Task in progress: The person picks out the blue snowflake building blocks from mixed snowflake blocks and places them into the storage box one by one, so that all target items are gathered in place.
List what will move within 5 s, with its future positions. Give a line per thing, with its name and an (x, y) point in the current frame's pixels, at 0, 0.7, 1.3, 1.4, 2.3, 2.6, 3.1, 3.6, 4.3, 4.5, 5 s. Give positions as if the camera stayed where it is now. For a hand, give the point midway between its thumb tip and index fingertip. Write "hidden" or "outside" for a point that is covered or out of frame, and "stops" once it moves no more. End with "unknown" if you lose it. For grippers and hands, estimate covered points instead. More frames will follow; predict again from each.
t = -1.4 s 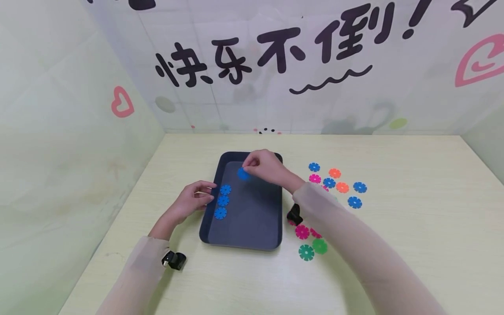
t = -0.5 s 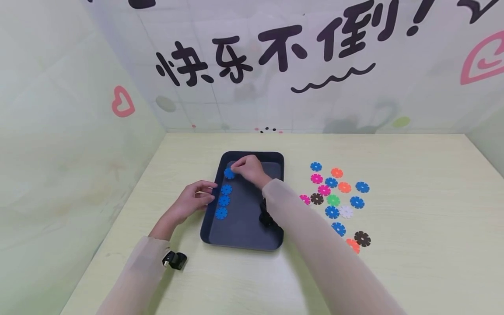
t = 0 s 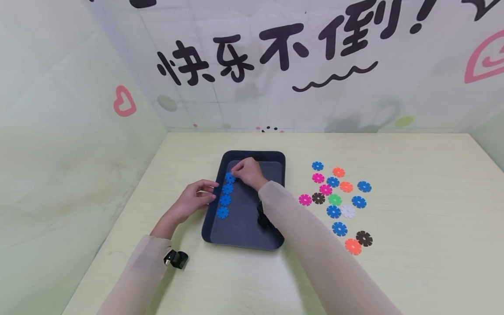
right hand: (232, 173) (231, 173) (231, 162) (232, 157) (293, 134) (312, 142) (321, 157) (319, 163) stops

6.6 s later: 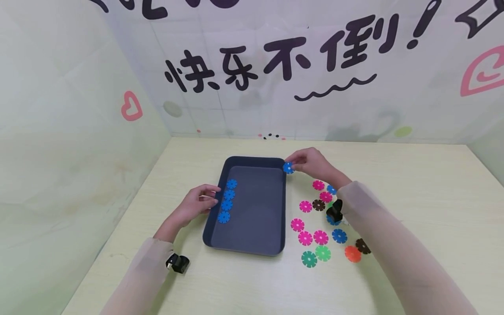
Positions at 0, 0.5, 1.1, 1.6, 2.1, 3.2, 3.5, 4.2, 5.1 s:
blue snowflake block: (288, 168) (267, 172) (242, 166) (237, 170) stops
right hand: (290, 165) (268, 168) (244, 163) (239, 167) (238, 169) (235, 163) (237, 153) (286, 168) (340, 218)

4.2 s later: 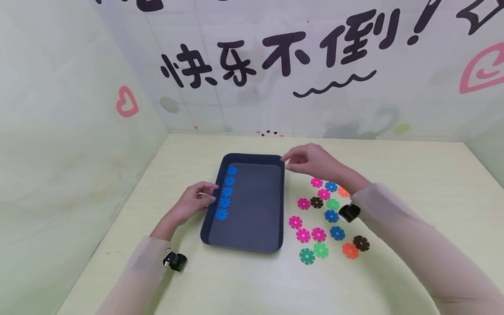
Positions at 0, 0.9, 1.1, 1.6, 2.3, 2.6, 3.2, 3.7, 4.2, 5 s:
blue snowflake block: (337, 233) (337, 233) (337, 233) (337, 233) (338, 232) (338, 232) (340, 233) (340, 230) (325, 224) (276, 217)
right hand: (285, 165) (339, 216) (343, 225) (342, 232) (338, 235) (338, 235) (343, 236) (344, 232) (328, 225) (276, 217)

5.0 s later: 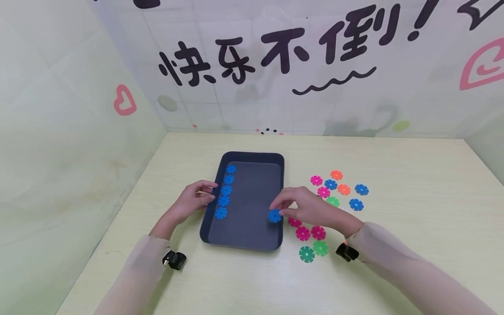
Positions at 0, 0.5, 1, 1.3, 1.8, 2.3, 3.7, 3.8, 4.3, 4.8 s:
blue snowflake block: (275, 215) (256, 212) (244, 209) (240, 211) (242, 211) (239, 214) stops
right hand: (275, 216) (256, 211) (243, 207) (239, 206) (240, 207) (237, 209) (278, 188) (288, 186) (339, 182) (364, 184)

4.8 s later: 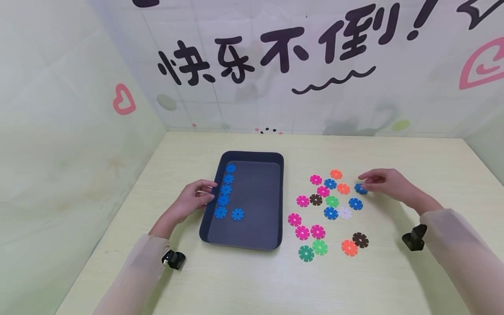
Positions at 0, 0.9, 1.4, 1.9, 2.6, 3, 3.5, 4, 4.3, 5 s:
blue snowflake block: (361, 188) (361, 188) (362, 188) (366, 185) (340, 179) (304, 182) (259, 186) (242, 194) (239, 197) (240, 200)
right hand: (363, 184) (363, 189) (365, 189) (369, 187) (342, 180) (305, 183) (259, 187) (240, 190) (238, 193) (239, 196)

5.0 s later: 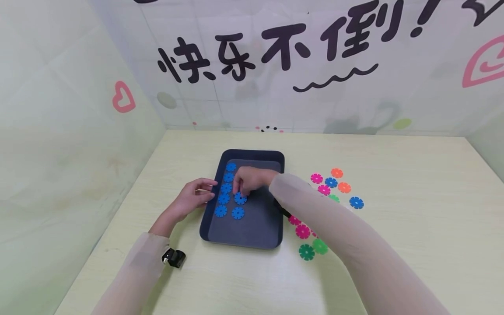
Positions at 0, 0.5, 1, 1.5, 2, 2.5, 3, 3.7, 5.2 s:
blue snowflake block: (357, 202) (357, 202) (357, 202) (357, 202) (357, 202) (357, 202) (357, 202) (357, 203) (351, 189)
right hand: (239, 195) (240, 194) (241, 183) (277, 170) (326, 170) (356, 189) (360, 201) (358, 204) (354, 191)

